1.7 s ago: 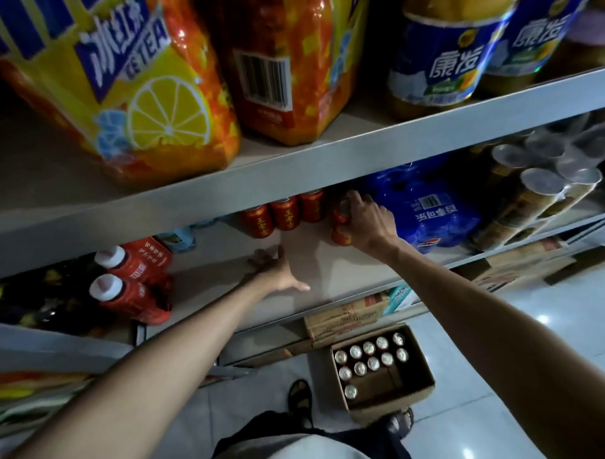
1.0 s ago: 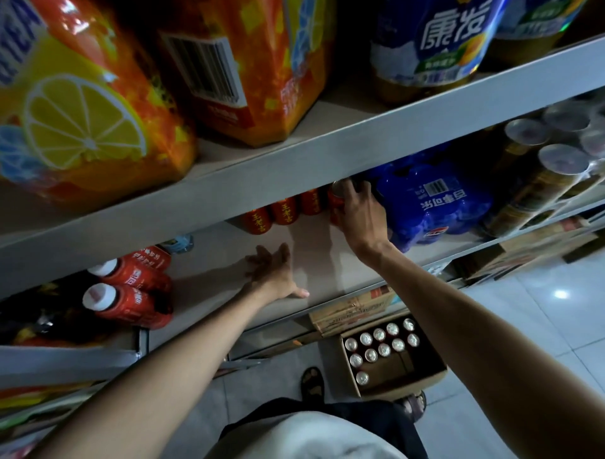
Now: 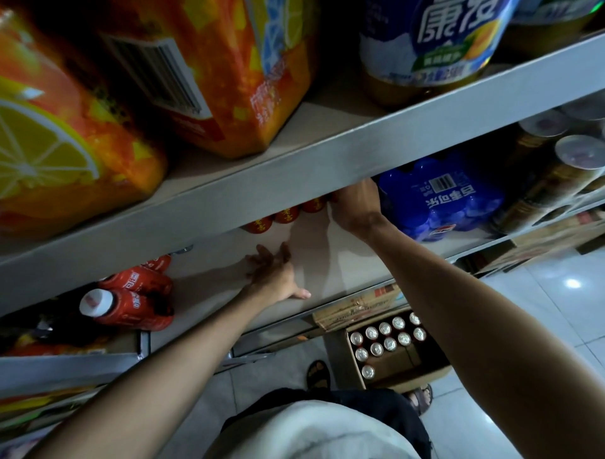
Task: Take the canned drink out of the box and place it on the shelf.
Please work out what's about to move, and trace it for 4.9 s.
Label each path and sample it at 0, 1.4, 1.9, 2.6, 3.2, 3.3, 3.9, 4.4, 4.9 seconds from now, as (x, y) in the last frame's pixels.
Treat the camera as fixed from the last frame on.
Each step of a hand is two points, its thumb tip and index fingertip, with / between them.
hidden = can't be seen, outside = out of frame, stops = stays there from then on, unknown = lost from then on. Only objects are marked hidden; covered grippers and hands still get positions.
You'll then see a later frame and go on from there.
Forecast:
red drink can: (332, 197) hidden hidden hidden hidden (338, 177) stops
red drink can: (404, 339) (404, 339) (408, 340) (421, 349) (515, 347) (520, 347) (375, 285) (357, 218) (348, 206)
left hand: (310, 296)/(282, 241) (430, 360)/(431, 359) (379, 354)/(374, 351) (384, 351)/(371, 334) (554, 375)/(517, 332) (566, 384)/(522, 327) (389, 335)/(370, 275) (304, 308)/(280, 255) (299, 309)/(279, 252)
right hand: (338, 196)/(332, 177) (510, 391)/(500, 387) (421, 346)/(417, 333) (420, 350)/(431, 344) (538, 314)/(540, 341) (545, 313)/(547, 339) (371, 289)/(388, 261) (346, 234)/(358, 192) (340, 216)/(358, 177)

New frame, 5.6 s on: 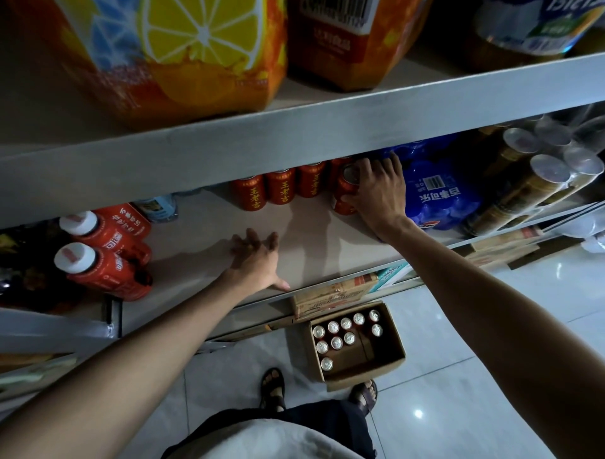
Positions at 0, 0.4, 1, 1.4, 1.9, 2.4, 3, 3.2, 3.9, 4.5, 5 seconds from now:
red drink can: (327, 363) (327, 363) (327, 363) (327, 363) (327, 363) (328, 360) (385, 358) (421, 352) (357, 274) (328, 205) (319, 204)
left hand: (290, 288)/(272, 230) (290, 288)/(272, 230) (294, 278)/(284, 239) (359, 359)/(360, 354) (323, 350)/(318, 348) (313, 343)/(306, 335) (381, 375)/(387, 349) (414, 374)/(414, 340) (369, 320)/(344, 266) (289, 284)/(265, 228) (289, 282)/(266, 229)
right hand: (344, 195)/(362, 168) (344, 196)/(363, 169) (364, 277)/(377, 246) (396, 382)/(392, 371) (340, 375)/(343, 370) (324, 360)/(332, 360) (400, 348)/(396, 353) (441, 333)/(428, 336) (361, 270)/(381, 248) (325, 211)/(339, 177) (321, 212)/(332, 177)

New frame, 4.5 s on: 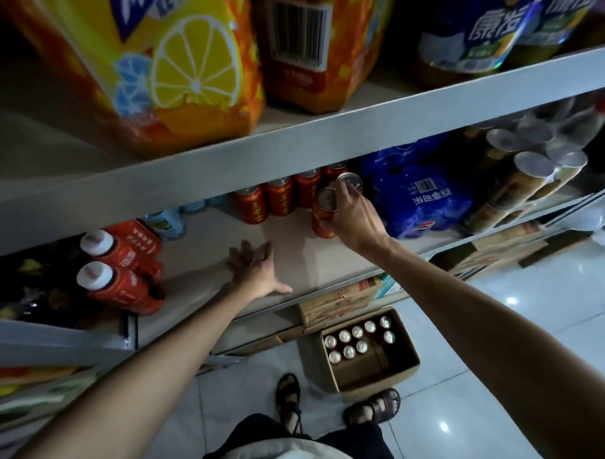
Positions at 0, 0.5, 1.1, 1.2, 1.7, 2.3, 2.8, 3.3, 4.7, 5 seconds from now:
red drink can: (325, 213) (317, 213) (313, 208) (312, 208) (316, 199) stops
red drink can: (361, 346) (361, 346) (361, 346) (361, 346) (361, 346) (361, 346) (361, 346) (361, 347) (368, 271) (297, 245)
left hand: (293, 290)/(267, 239) (294, 289)/(269, 240) (292, 289)/(267, 239) (293, 289)/(266, 239) (294, 290)/(271, 242) (378, 364)/(372, 358) (336, 354)/(323, 352) (325, 352)/(315, 347) (364, 293)/(355, 266) (302, 277)/(292, 248)
right hand: (323, 219)/(333, 186) (319, 220)/(327, 186) (318, 217)/(318, 180) (317, 217)/(318, 179) (335, 245)/(341, 214) (430, 385)/(424, 378) (373, 364)/(374, 353) (362, 355)/(367, 346) (385, 260)/(386, 248) (300, 241)/(307, 209)

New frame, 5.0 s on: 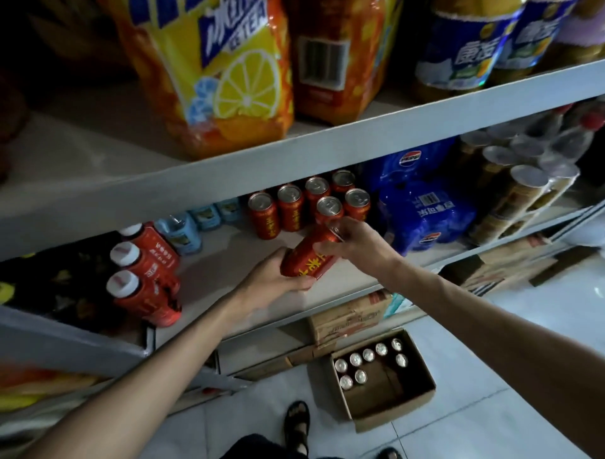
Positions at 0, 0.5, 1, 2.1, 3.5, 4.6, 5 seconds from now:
red drink can: (311, 254) (296, 231) (298, 229) (303, 222) stops
red drink can: (360, 377) (360, 377) (360, 377) (360, 377) (359, 376) (463, 337) (386, 305)
left hand: (317, 283)/(306, 258) (284, 306)/(259, 258) (285, 306)/(263, 256) (289, 298)/(279, 263) (336, 386)/(332, 381) (462, 365)/(453, 327) (387, 333)/(383, 303)
right hand: (314, 248)/(320, 220) (295, 241)/(297, 199) (301, 239)/(299, 199) (356, 278)/(354, 256) (360, 383)/(365, 373) (482, 327)/(475, 322) (397, 303)/(403, 286)

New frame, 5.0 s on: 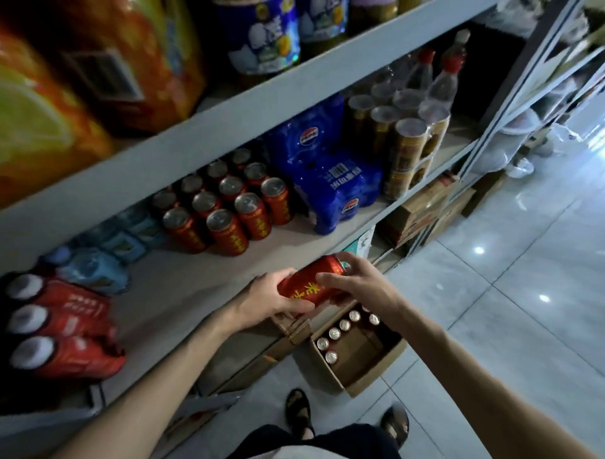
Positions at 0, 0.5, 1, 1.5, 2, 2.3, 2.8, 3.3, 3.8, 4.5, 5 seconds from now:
red drink can: (313, 282) (214, 259) (202, 254) (202, 253) stops
red drink can: (332, 357) (332, 357) (332, 357) (332, 357) (332, 357) (332, 357) (332, 357) (332, 357) (329, 354) (373, 335) (395, 283)
left hand: (316, 308)/(312, 281) (226, 311)/(186, 283) (220, 321)/(185, 286) (219, 321)/(185, 285) (220, 321)/(186, 285) (220, 324)/(186, 287) (338, 317)/(340, 312) (337, 356)/(329, 353) (319, 356)/(315, 353) (368, 354)/(359, 323) (397, 312)/(383, 283)
right hand: (318, 277)/(327, 259) (204, 269)/(192, 223) (200, 265)/(178, 227) (205, 260)/(183, 226) (204, 245)/(185, 225) (207, 260)/(186, 225) (370, 299)/(366, 302) (370, 351)/(376, 358) (322, 353)/(331, 351) (386, 326)/(378, 334) (409, 252)/(400, 266)

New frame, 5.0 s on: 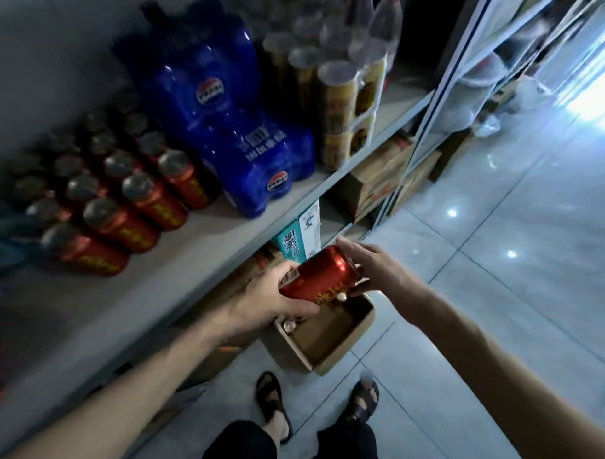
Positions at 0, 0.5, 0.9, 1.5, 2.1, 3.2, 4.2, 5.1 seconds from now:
red drink can: (320, 276) (220, 270) (199, 213) (200, 208) (201, 203) stops
red drink can: (300, 313) (300, 313) (300, 313) (300, 313) (300, 313) (300, 313) (299, 314) (332, 310)
left hand: (320, 314)/(312, 274) (224, 297)/(229, 264) (186, 302)/(148, 262) (187, 301)/(157, 268) (184, 299)/(154, 267) (200, 294)/(188, 260) (280, 340)/(279, 338) (333, 326)/(326, 300)
right hand: (334, 237)/(327, 254) (211, 266)/(220, 224) (197, 226)/(186, 172) (203, 216)/(183, 174) (213, 211)/(191, 170) (304, 277)/(301, 261) (301, 312)/(299, 308) (337, 295)/(342, 303)

